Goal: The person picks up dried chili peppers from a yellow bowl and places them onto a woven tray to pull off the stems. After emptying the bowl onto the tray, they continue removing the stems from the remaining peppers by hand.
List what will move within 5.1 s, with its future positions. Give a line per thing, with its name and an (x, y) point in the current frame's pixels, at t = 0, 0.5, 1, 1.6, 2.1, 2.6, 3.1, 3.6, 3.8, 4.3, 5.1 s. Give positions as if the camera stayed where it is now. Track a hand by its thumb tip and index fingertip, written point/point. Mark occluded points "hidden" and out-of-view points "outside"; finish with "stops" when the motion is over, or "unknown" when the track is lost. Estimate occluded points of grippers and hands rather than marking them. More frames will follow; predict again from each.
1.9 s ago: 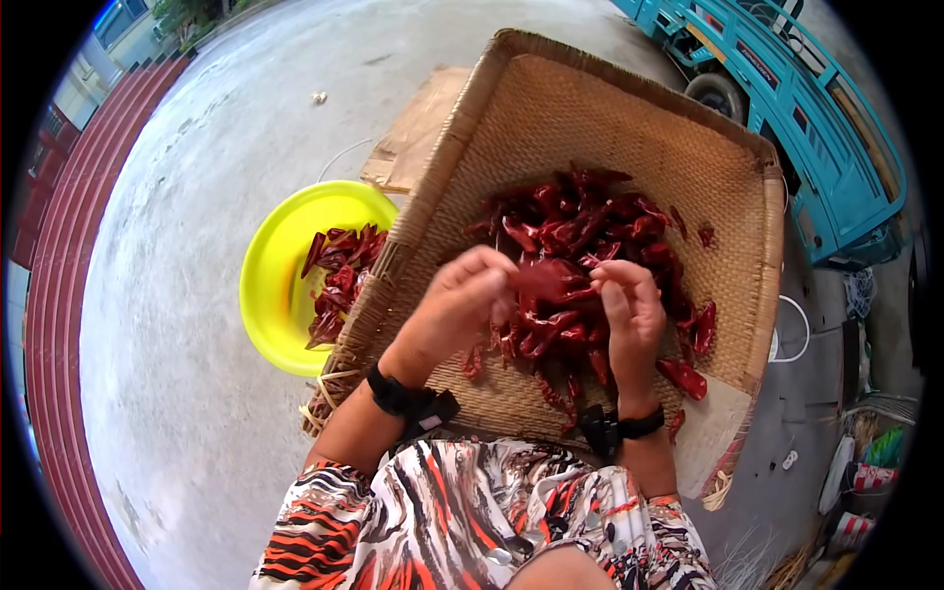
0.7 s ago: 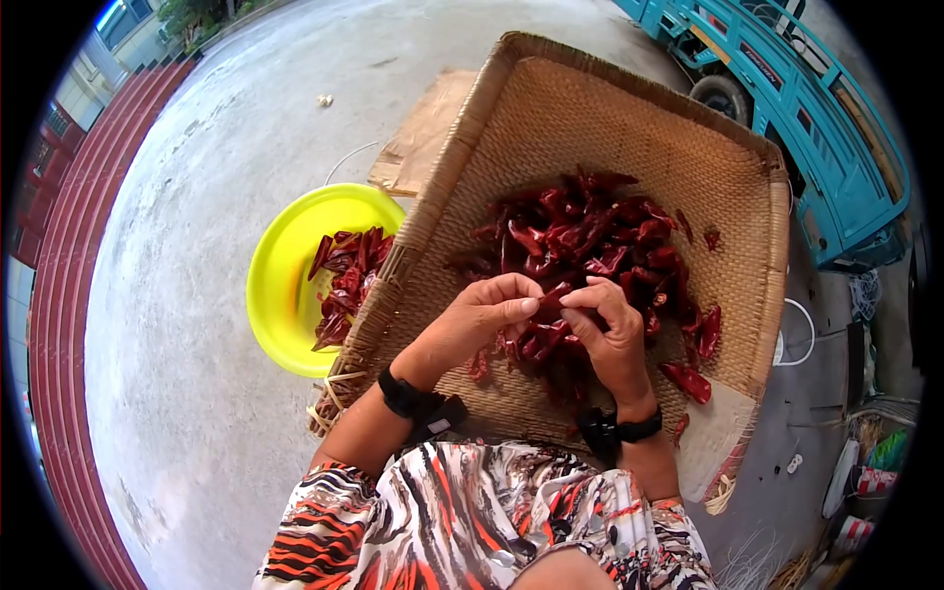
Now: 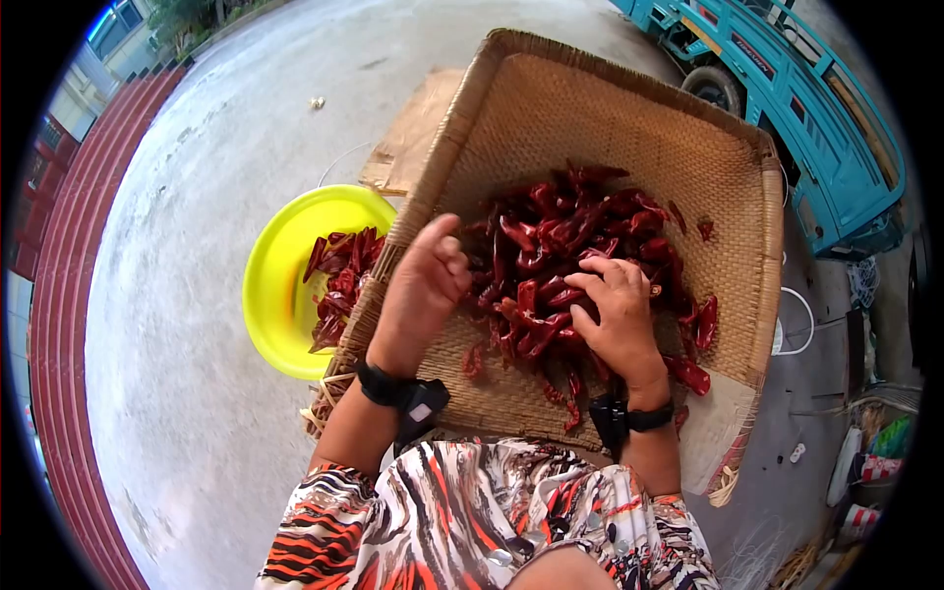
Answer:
dried red chili pepper: (568, 296) (554, 297) (380, 200) hidden hidden hidden hidden hidden hidden hidden hidden
dried red chili pepper: hidden hidden (528, 298) (535, 297) (438, 208) hidden hidden hidden hidden hidden hidden
dried red chili pepper: hidden hidden hidden hidden hidden (558, 293) (563, 292) (376, 208) hidden hidden hidden
dried red chili pepper: hidden hidden hidden hidden hidden (567, 332) (567, 332) (567, 332) (568, 331) (562, 313) (341, 209)
left hand: (429, 226)/(451, 217) (540, 298)/(547, 284) (364, 226)/(355, 207) (528, 311)/(533, 279) (438, 234)/(451, 233) (473, 249)/(482, 242) (551, 328)/(554, 312) (366, 237)/(396, 220) (369, 230)/(397, 213) (549, 331)/(546, 303) (353, 229)/(374, 219)
right hand: (583, 300)/(576, 279) (555, 309)/(560, 284) (541, 330)/(545, 297) (555, 303)/(555, 290) (598, 275)/(593, 265) (583, 299)/(584, 286) (582, 293)/(593, 255) (577, 325)/(578, 298) (578, 349)/(569, 321) (552, 323)/(564, 290) (609, 273)/(618, 246)

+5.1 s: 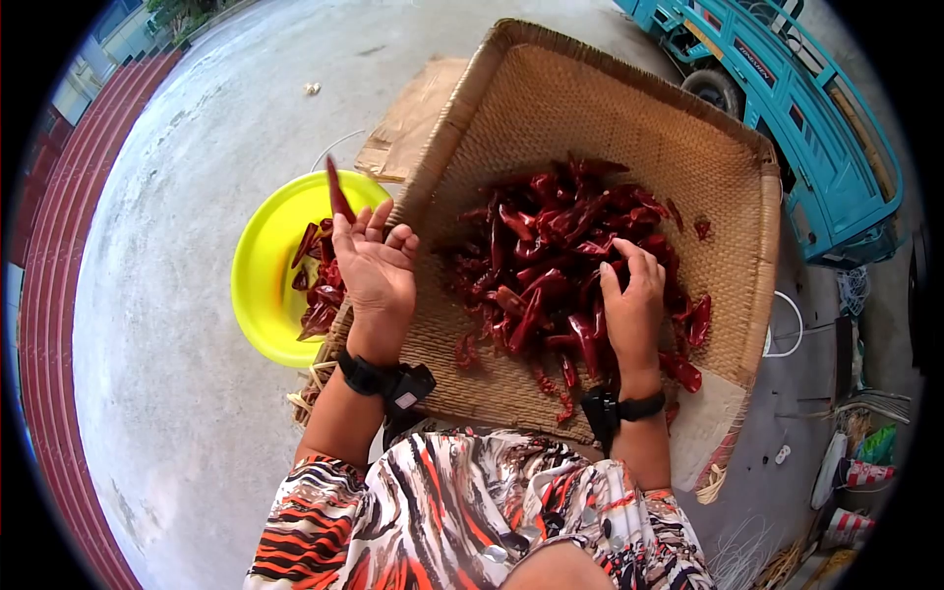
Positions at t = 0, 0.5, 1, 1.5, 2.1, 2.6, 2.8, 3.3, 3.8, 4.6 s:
dried red chili pepper: hidden (569, 262) (497, 235) hidden hidden hidden hidden hidden hidden hidden
dried red chili pepper: hidden hidden hidden (600, 238) (529, 300) (359, 192) hidden hidden hidden hidden
dried red chili pepper: hidden hidden hidden hidden hidden (608, 280) (613, 270) (541, 289) (428, 198) hidden
left hand: (350, 213)/(371, 204) (525, 279)/(519, 245) (473, 235)/(493, 240) (452, 231)/(467, 223) (518, 277)/(526, 291) (335, 215)/(356, 207) (390, 217)/(401, 209) (541, 311)/(536, 309) (382, 215)/(438, 220) (504, 257)/(506, 244)
right hand: (607, 267)/(617, 241) (590, 273)/(590, 263) (606, 264)/(603, 254) (596, 269)/(599, 257) (546, 324)/(542, 302) (603, 296)/(620, 264) (609, 283)/(622, 255) (551, 308)/(553, 289) (594, 267)/(591, 252) (549, 250)/(547, 222)

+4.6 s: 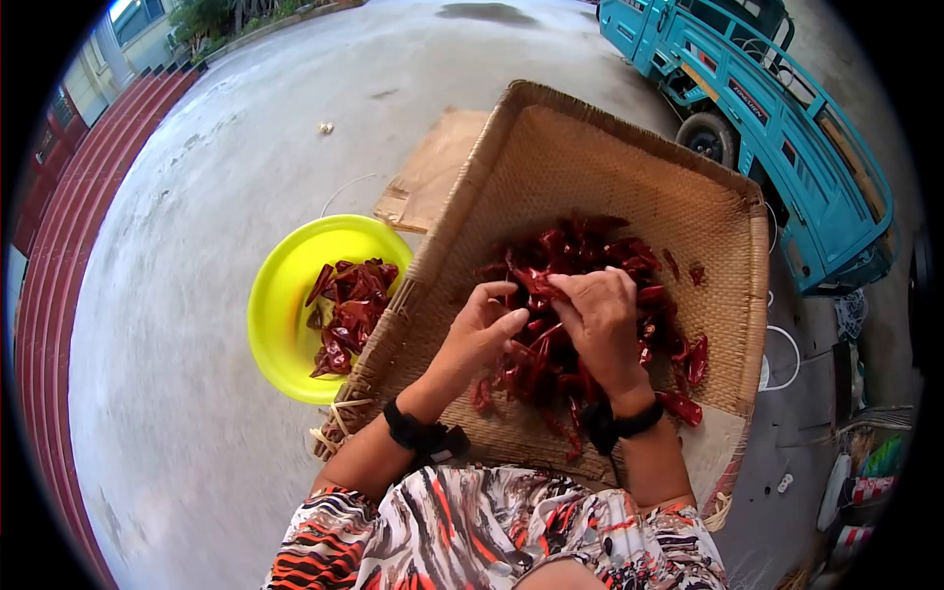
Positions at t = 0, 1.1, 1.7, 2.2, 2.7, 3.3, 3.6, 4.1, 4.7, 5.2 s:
dried red chili pepper: (538, 283) (325, 242) hidden hidden hidden hidden hidden hidden hidden hidden
dried red chili pepper: hidden hidden (542, 323) (372, 245) hidden hidden hidden hidden hidden hidden
dried red chili pepper: hidden hidden hidden (551, 341) (541, 312) (537, 335) (525, 326) (429, 259) hidden hidden
dried red chili pepper: hidden hidden hidden hidden hidden hidden hidden hidden (578, 326) (550, 343)
left hand: (521, 307)/(521, 295) (359, 255)/(327, 244) (524, 322)/(526, 313) (374, 261)/(390, 257) (522, 313)/(524, 306) (528, 326)/(541, 337) (511, 306)/(530, 315) (412, 265)/(423, 264) (522, 319)/(526, 308) (549, 370)/(555, 354)
right hand: (560, 301)/(560, 276) (554, 368)/(538, 355) (568, 319)/(566, 312) (564, 348)/(557, 325) (563, 323)/(562, 306) (549, 360)/(546, 337) (545, 356)/(537, 328) (587, 330)/(583, 311) (588, 333)/(582, 300) (556, 331)/(553, 324)

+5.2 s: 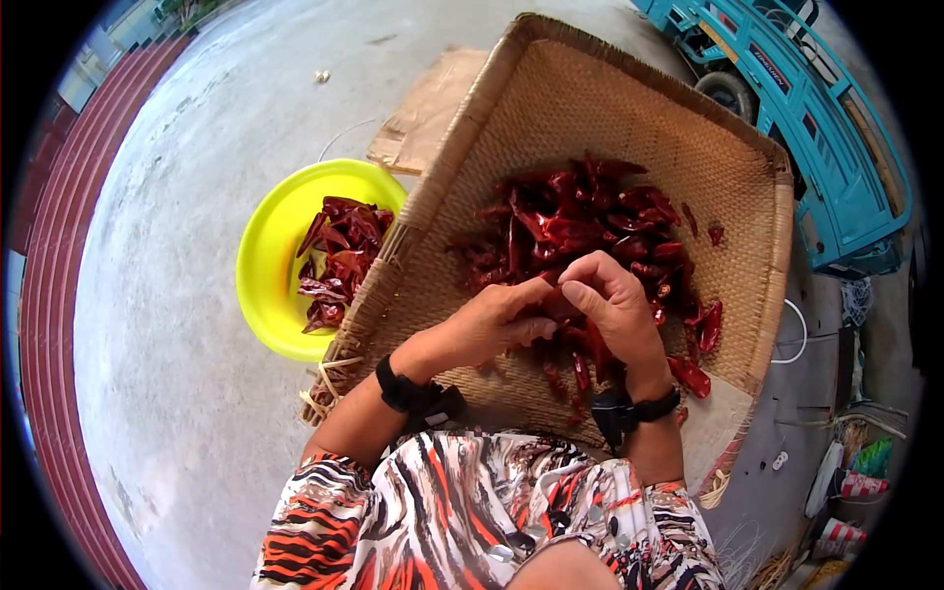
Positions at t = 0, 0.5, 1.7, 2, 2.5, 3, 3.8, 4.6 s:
dried red chili pepper: (558, 299) (506, 229) hidden hidden hidden hidden hidden hidden
dried red chili pepper: hidden hidden (535, 273) (468, 213) (339, 245) (339, 245) hidden hidden
dried red chili pepper: hidden hidden hidden hidden hidden (526, 243) (415, 185) hidden
pile of dried red chili peppers: (581, 246) (581, 246) (581, 246) (581, 246) (581, 246) (581, 246) (581, 246) (571, 278)
left hand: (556, 330)/(563, 312) (515, 259)/(517, 245) (525, 268)/(537, 273) (440, 217)/(459, 216) (417, 207)/(409, 178) (512, 251)/(515, 231) (391, 204)/(404, 202) (496, 247)/(500, 236)
right hand: (565, 287)/(562, 279) (596, 249)/(595, 233) (557, 282)/(551, 269) (581, 250)/(583, 227) (574, 255)/(578, 234) (561, 279)/(562, 271) (653, 236)/(671, 216) (694, 284)/(716, 267)

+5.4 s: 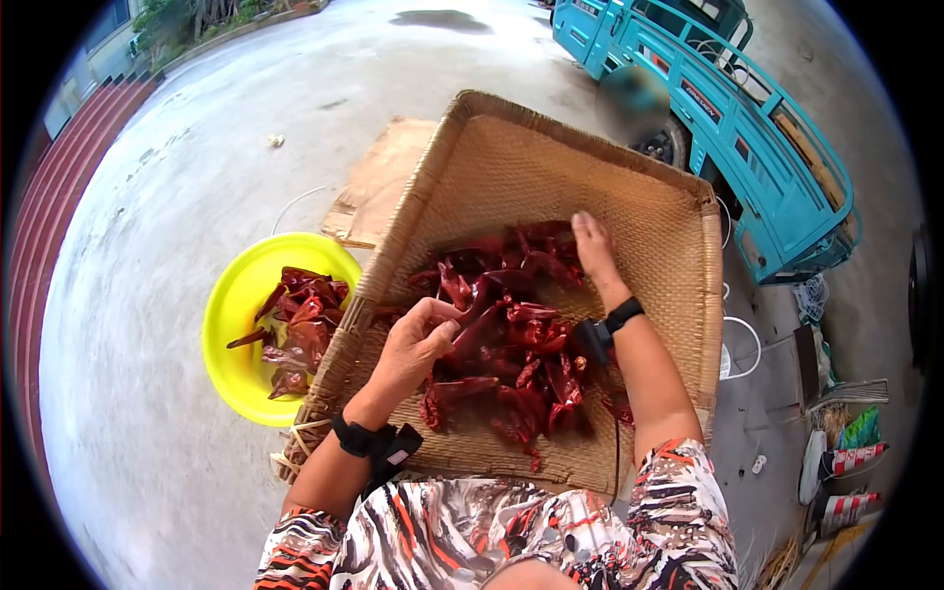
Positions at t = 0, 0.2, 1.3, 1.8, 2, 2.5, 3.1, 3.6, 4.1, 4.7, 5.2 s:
dried red chili pepper: hidden hidden (456, 297) (475, 323) (471, 326) (310, 281) hidden hidden hidden hidden hidden
dried red chili pepper: hidden hidden hidden hidden hidden hidden (513, 335) (507, 313) (482, 338) hidden hidden
pile of dried red chili peppers: (504, 324) (496, 326) (492, 362) stops
left hand: (453, 324)/(457, 316) (446, 318)/(449, 312) (460, 317)/(448, 295) (447, 312)/(449, 314) (438, 308)/(446, 313) (303, 272)/(332, 244) (458, 322)/(468, 317) (493, 354)/(485, 353) (466, 340)/(477, 345) (409, 298)/(414, 288) (458, 315)/(449, 294)
right hand: (574, 219)/(576, 211) (529, 236)/(529, 227) (472, 300)/(470, 284) (463, 342)/(465, 307) (460, 345)/(460, 304) (522, 310)/(519, 288) (523, 341)/(524, 326) (517, 307)/(525, 269) (499, 325)/(486, 307) (517, 322)/(520, 294) (521, 313)/(519, 301)

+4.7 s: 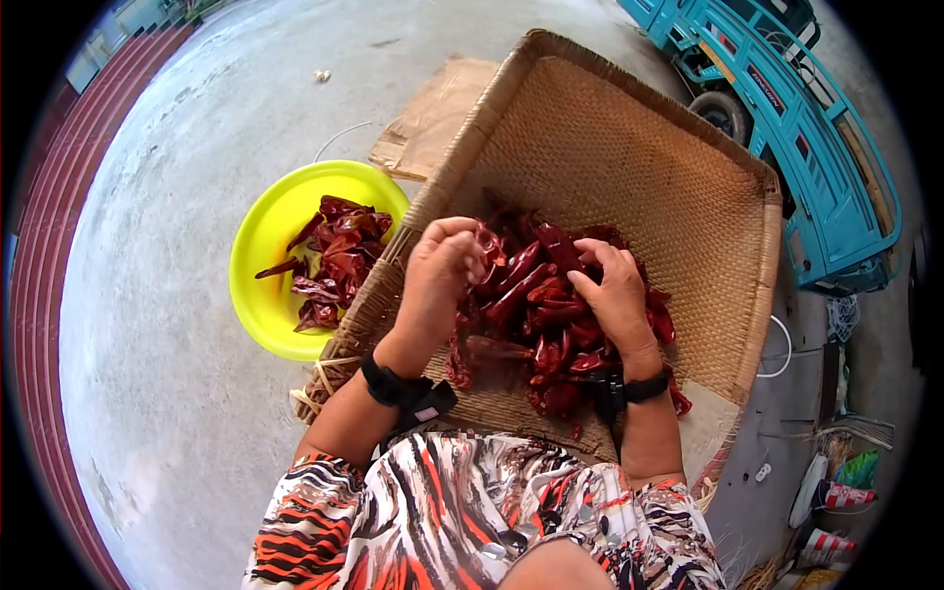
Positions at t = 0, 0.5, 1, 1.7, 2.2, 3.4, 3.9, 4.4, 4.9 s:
dried red chili pepper: (559, 246) (554, 244) (544, 269) (339, 215) hidden hidden hidden hidden hidden
dried red chili pepper: hidden hidden hidden (625, 257) (613, 257) (384, 201) hidden hidden hidden
dried red chili pepper: hidden hidden hidden hidden hidden hidden (563, 238) (535, 288) (385, 174)
left hand: (465, 233)/(470, 223) (517, 258)/(508, 234) (511, 255)/(519, 265) (375, 211)/(401, 193) (501, 256)/(507, 246) (396, 226)/(423, 221) (490, 248)/(496, 239) (521, 265)/(524, 279) (380, 209)/(381, 191)
right hand: (574, 275)/(581, 246) (586, 265)/(586, 251) (573, 281)/(574, 259) (619, 264)/(631, 249) (625, 266)/(631, 242) (582, 242)/(592, 214) (576, 235)/(576, 223) (548, 283)/(543, 267) (647, 271)/(653, 256)

